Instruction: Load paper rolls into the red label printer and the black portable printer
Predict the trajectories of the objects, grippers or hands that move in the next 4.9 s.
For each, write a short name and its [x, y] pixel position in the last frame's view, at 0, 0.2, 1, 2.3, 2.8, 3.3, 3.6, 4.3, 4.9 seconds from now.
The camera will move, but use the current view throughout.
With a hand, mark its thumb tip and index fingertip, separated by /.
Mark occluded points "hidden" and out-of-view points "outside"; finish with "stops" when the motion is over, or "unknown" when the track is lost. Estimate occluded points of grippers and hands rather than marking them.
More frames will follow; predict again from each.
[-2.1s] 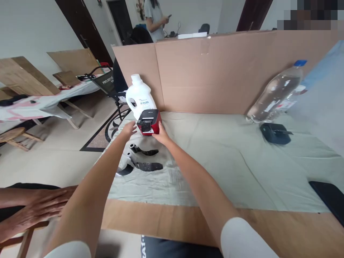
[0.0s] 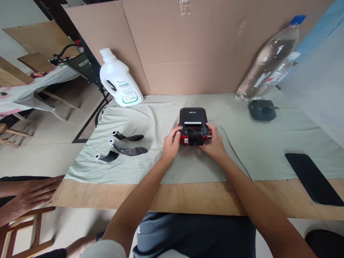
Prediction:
red and black label printer: [194, 126] [194, 126] [193, 124] [188, 124] [188, 122] [187, 120] [188, 121] [189, 125] [193, 117]
thin paper roll with black strip: hidden hidden hidden [149, 113] [140, 122] stops
thick white paper roll with black strip: [124, 148] [124, 148] [124, 148] [124, 148] [124, 148] [123, 150] [122, 148] [163, 125] [194, 124]
right hand: [196, 142]/[204, 123] [196, 142]/[204, 124] [209, 115]/[207, 104] [149, 109]/[145, 103] [133, 121]/[131, 115] [106, 147]/[105, 147] [119, 145]/[116, 145] [167, 120]/[163, 114] [195, 119]/[187, 118]

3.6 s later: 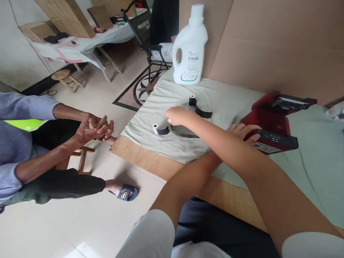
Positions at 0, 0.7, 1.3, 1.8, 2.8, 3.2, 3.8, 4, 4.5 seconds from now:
red and black label printer: [271, 125] [280, 131] [291, 122] [289, 124] [279, 131] [279, 130] [274, 130] stops
thin paper roll with black strip: [197, 106] [197, 106] [197, 106] [197, 106] [197, 106] [197, 106] [197, 106] [197, 106] [190, 106]
thick white paper roll with black strip: [177, 128] [247, 120] [268, 130] [274, 137] [273, 151] stops
left hand: [258, 136]/[260, 130] [254, 133]/[250, 120] [259, 149]/[273, 149] [262, 150]/[273, 150] [261, 144]/[267, 135] [259, 141]/[254, 124] [245, 124]/[243, 116] [194, 103]/[199, 94] [184, 110]/[187, 99]
right hand: [175, 123]/[171, 122] [267, 117]/[256, 108] [278, 125]/[263, 120] [299, 115]/[291, 118] [290, 132]/[288, 121] [291, 133]/[288, 121] [291, 134]/[288, 122] [291, 133]/[287, 121] [292, 132]/[286, 120]

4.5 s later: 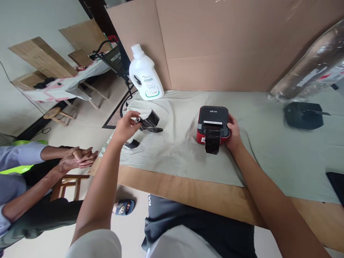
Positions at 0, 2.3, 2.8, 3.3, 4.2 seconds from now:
red and black label printer: [213, 125] [154, 103] stops
black portable printer: [303, 115] [303, 115] [279, 116] [258, 117] [210, 130]
thin paper roll with black strip: [145, 120] [138, 145] stops
right hand: [225, 122]/[223, 113] [206, 121]/[204, 109] unknown

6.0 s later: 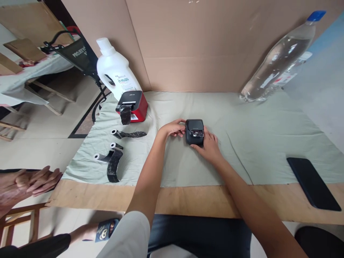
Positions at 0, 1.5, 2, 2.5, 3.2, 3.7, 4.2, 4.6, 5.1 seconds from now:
thin paper roll with black strip: [115, 158] [115, 158] [115, 158] [115, 158] [115, 158] [115, 158] [112, 154] [168, 152] [187, 149]
black-cored roll with black strip: hidden hidden [194, 131] [195, 128] [178, 122] [140, 156] stops
left hand: [186, 131]/[187, 124] [189, 120]/[189, 123] [186, 115]/[187, 122] [194, 126]/[194, 124] [176, 125]/[173, 120] [134, 158]/[127, 149] [115, 144]/[116, 140] [168, 162]/[168, 163] [188, 153]/[187, 139]
right hand: [190, 143]/[203, 126] [191, 143]/[203, 126] [191, 143]/[203, 125] [191, 143]/[203, 126] [193, 143]/[202, 126] [192, 143]/[203, 125] [193, 143]/[203, 125] [169, 154]/[170, 142] [190, 153]/[188, 142]

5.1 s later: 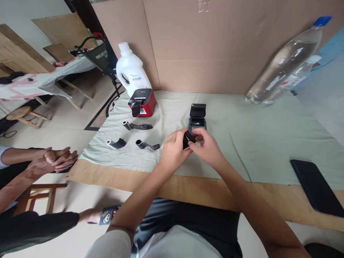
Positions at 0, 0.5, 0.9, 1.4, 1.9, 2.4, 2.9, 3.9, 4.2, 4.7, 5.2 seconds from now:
black portable printer: [198, 120] [198, 120] [198, 120] [198, 120] [196, 124] [195, 124] [195, 125] [195, 131] [218, 118] [279, 113] [275, 113]
thin paper roll with black strip: [188, 139] [196, 127] [196, 126] [198, 129] [196, 130] [197, 132] [196, 133] hidden hidden hidden hidden
left hand: [189, 144]/[188, 131] [196, 144]/[191, 127] [197, 148]/[195, 133] [201, 145]/[202, 138] [198, 143]/[201, 140] [196, 145]/[200, 144] [198, 145]/[202, 145] [191, 141]/[188, 126] [207, 130]/[207, 117] [264, 124]/[262, 114] [258, 122]/[261, 111]
right hand: [190, 143]/[190, 134] [201, 120]/[196, 118] [203, 120]/[198, 117] [201, 121]/[198, 119] [201, 119]/[206, 113] [204, 116]/[202, 113] [200, 124]/[203, 119] [207, 126]/[203, 124] [222, 113]/[214, 116] [290, 106]/[275, 114] [290, 106]/[284, 105]

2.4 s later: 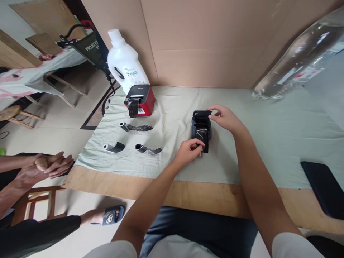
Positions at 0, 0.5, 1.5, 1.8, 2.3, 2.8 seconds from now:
black portable printer: [202, 127] [200, 127] [201, 134] [228, 121] [295, 112] [290, 112]
left hand: [201, 148]/[205, 147] [203, 149]/[207, 148] [194, 142]/[191, 126] [212, 130]/[212, 116] [274, 123]/[272, 111] [267, 121]/[270, 108]
right hand: [209, 116]/[206, 112] [205, 124]/[206, 117] [212, 126]/[208, 124] [231, 113]/[220, 115] [305, 103]/[286, 111] [305, 103]/[297, 102]

